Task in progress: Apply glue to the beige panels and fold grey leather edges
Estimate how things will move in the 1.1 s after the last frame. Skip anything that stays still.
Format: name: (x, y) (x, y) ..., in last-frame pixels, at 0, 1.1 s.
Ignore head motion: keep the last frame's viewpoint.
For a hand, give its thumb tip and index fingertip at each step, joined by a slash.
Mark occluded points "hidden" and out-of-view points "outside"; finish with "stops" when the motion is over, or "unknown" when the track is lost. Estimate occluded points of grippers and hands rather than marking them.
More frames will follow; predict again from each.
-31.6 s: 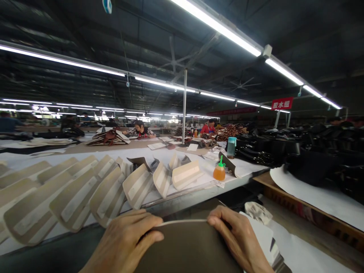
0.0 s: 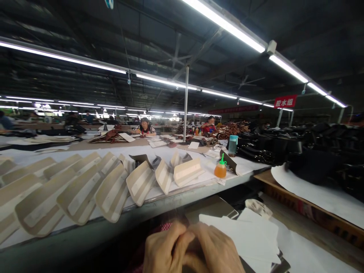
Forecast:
grey leather-covered panel: (192, 254) (188, 199)
right hand: (184, 258)/(184, 239) (218, 190)/(215, 188)

